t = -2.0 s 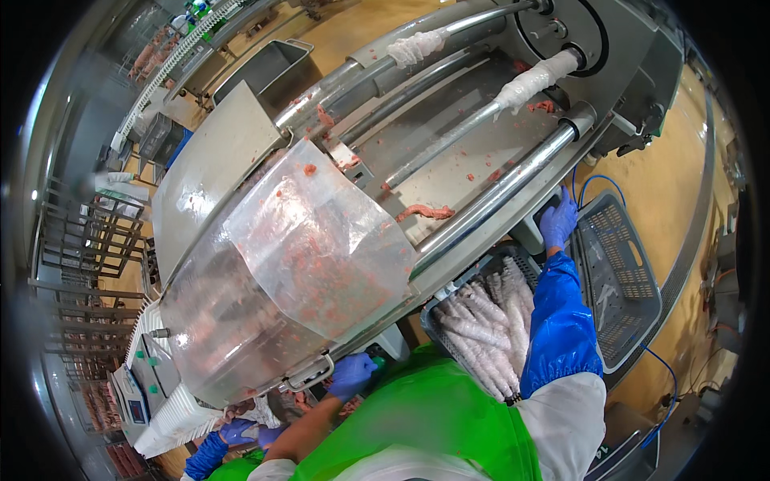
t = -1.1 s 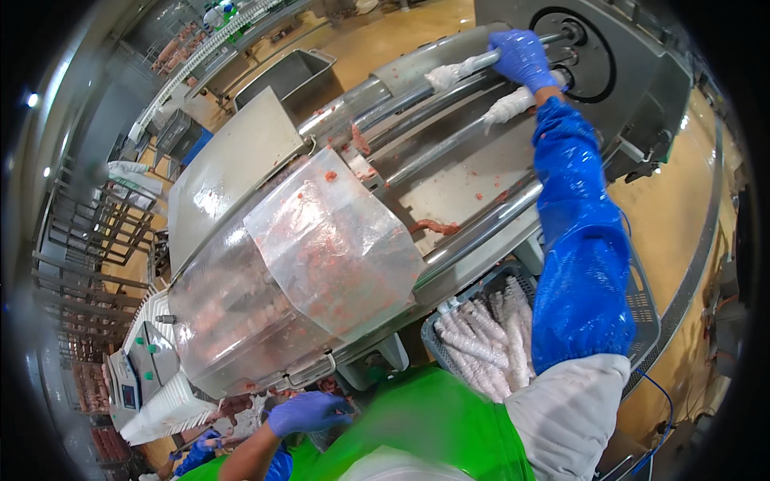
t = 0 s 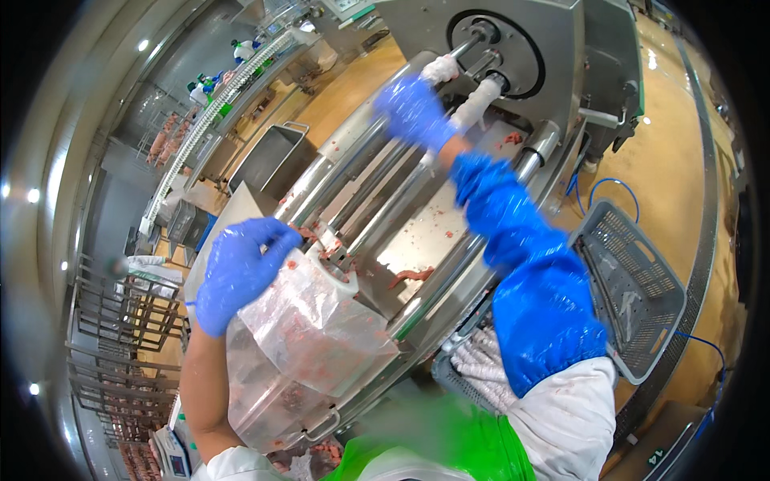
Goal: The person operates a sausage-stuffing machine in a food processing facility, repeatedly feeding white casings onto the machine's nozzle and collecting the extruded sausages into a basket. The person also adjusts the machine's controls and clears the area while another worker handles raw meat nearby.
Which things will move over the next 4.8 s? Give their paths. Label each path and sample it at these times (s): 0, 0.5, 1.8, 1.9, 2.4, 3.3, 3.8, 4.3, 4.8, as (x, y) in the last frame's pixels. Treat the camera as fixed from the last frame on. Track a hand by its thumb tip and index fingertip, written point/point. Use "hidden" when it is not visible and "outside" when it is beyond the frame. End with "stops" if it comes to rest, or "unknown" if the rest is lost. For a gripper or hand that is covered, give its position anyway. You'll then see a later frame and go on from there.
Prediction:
short bunched white casing: (436, 75) (398, 107) (346, 164) (346, 164) (346, 164) (346, 164) (346, 164) (346, 164) hidden
left hand: (301, 233)/(294, 228) (372, 147)/(356, 132) (398, 421)/(391, 421) (406, 412)/(397, 409) (399, 419)/(395, 418) (400, 418)/(394, 419) (400, 418)/(396, 420) (402, 414)/(399, 414) (337, 438)/(340, 441)
right hand: (382, 127)/(380, 118) (435, 77)/(427, 62) (409, 142)/(392, 118) (518, 167)/(525, 146) (542, 212)/(544, 213) (542, 211)/(545, 213) (542, 211)/(545, 213) (515, 227)/(525, 213) (445, 267)/(450, 250)

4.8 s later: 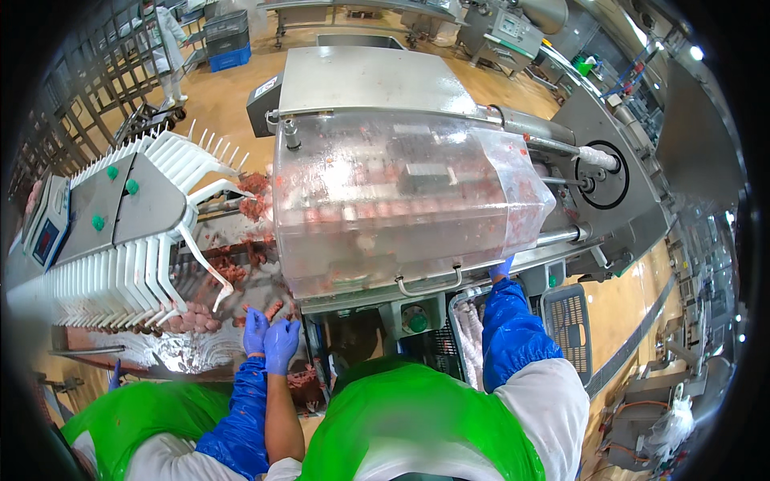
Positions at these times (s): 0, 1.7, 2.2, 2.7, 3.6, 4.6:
left hand: (302, 321)/(295, 327) (339, 330)/(352, 334) (367, 329)/(361, 326) (380, 333)/(374, 327) (408, 323)/(408, 319) (400, 325)/(398, 321)
right hand: (493, 242)/(500, 235) (537, 249)/(534, 250) (485, 216)/(489, 208) (506, 192)/(501, 186) (494, 231)/(502, 225) (490, 225)/(493, 224)

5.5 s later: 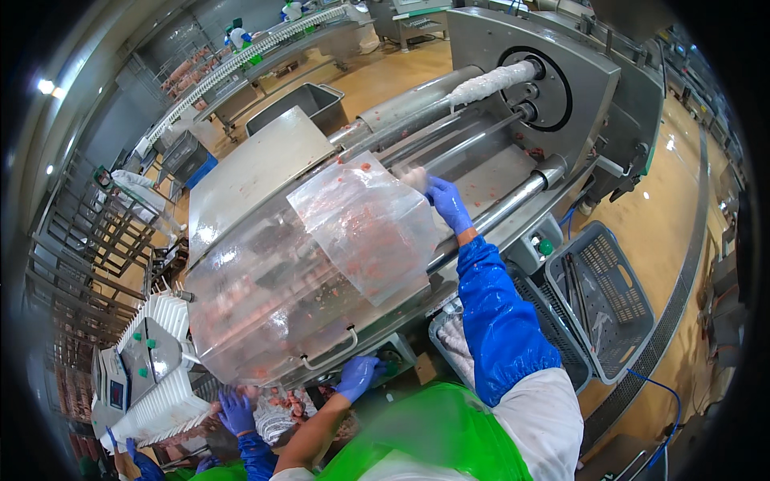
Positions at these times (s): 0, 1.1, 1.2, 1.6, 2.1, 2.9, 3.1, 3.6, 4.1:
left hand: (382, 370)/(382, 366) (387, 369)/(386, 365) (387, 368)/(386, 365) (388, 368)/(386, 365) (385, 366)/(386, 366) (399, 362)/(397, 362) (400, 361)/(398, 362) (399, 362)/(398, 360) (391, 370)/(390, 365)
right hand: (428, 189)/(420, 180) (424, 228)/(430, 223) (424, 227)/(431, 223) (423, 229)/(430, 224) (427, 225)/(432, 221) (457, 222)/(458, 210) (458, 228)/(463, 212) (451, 224)/(456, 209) (428, 213)/(422, 205)

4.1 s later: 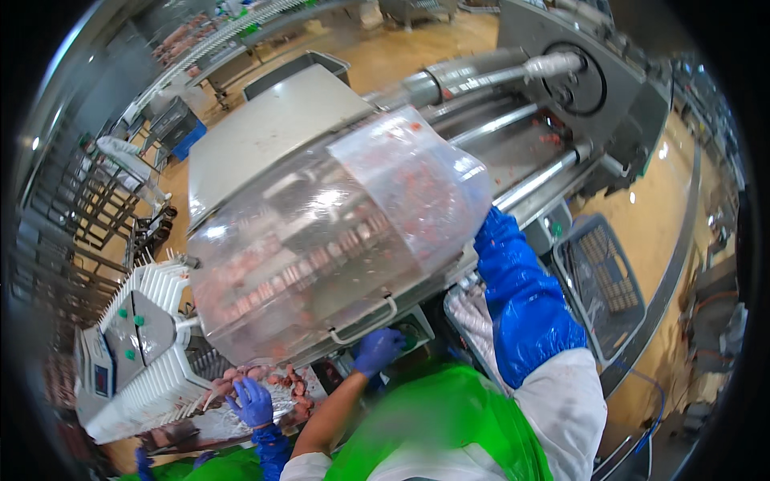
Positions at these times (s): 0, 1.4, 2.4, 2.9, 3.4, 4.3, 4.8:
long white casing stick: hidden hidden hidden hidden hidden (531, 379) (522, 337)
left hand: (405, 345)/(403, 341) (403, 348)/(400, 343) (407, 470)/(405, 466) outside outside outside (396, 460)/(401, 461)
right hand: (450, 184)/(442, 175) (440, 190)/(438, 180) (363, 411)/(346, 412) (381, 441)/(373, 438) outside (429, 461)/(431, 455) (515, 369)/(521, 365)

